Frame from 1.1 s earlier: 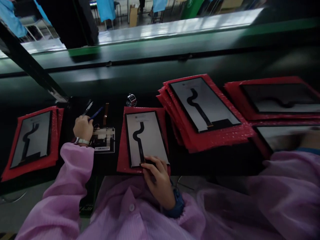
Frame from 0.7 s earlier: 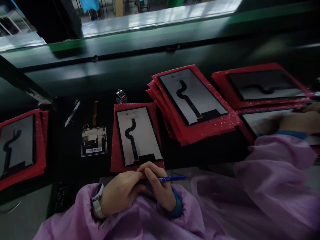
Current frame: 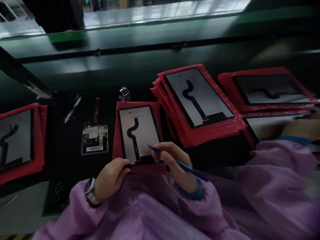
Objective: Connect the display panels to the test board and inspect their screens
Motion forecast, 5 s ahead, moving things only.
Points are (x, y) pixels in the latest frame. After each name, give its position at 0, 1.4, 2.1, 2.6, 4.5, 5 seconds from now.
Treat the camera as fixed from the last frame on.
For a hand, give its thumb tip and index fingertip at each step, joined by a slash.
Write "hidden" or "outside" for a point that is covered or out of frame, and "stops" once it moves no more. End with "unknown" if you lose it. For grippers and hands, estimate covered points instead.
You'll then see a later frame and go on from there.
blue ballpoint pen: (179, 163) (161, 169) (151, 176) (87, 99) hidden hidden
left hand: (126, 167)/(128, 167) (134, 177)/(138, 173) (126, 182)/(131, 166) (89, 103)/(83, 101) unknown
right hand: (164, 153)/(158, 151) (140, 164)/(148, 174) (141, 190)/(119, 165) (142, 165)/(148, 140) unknown

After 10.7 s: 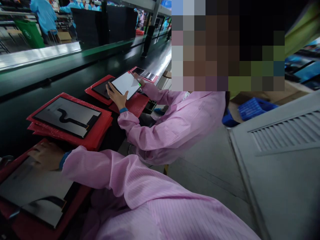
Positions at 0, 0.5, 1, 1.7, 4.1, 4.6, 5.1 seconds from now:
display panel with black flex cable: hidden (38, 191) (48, 187) (62, 181) outside outside outside

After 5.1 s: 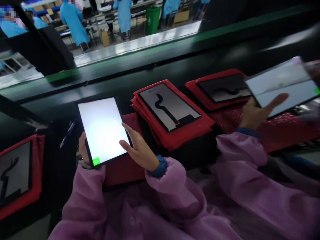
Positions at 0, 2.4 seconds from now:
display panel with black flex cable: (104, 131) (97, 131)
left hand: (86, 132)/(98, 129) (86, 135)/(89, 126)
right hand: (119, 142)/(122, 124) (107, 148)/(109, 139)

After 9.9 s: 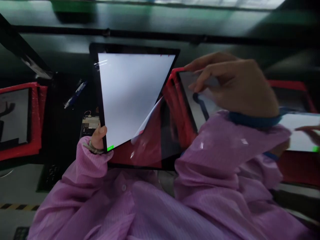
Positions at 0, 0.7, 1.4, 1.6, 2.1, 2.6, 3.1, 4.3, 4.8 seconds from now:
display panel with black flex cable: (133, 93) (131, 101) (124, 107) (122, 105) (123, 119) (142, 126) (139, 130) (139, 124) (138, 124)
left hand: (104, 123)/(110, 112) (102, 112)/(115, 107) (98, 100)/(120, 97) (97, 99)/(117, 95) (117, 109)/(122, 111) (123, 130)/(130, 124) (102, 139)/(104, 131) (112, 146)/(115, 133) (101, 126)/(103, 115)
right hand: (205, 85)/(198, 93) (181, 88)/(184, 92) (117, 118)/(113, 94) (123, 105)/(116, 102) (148, 101)/(142, 85) (149, 116)/(134, 95) (136, 118)/(133, 96) (150, 114)/(149, 104) (115, 127)/(111, 120)

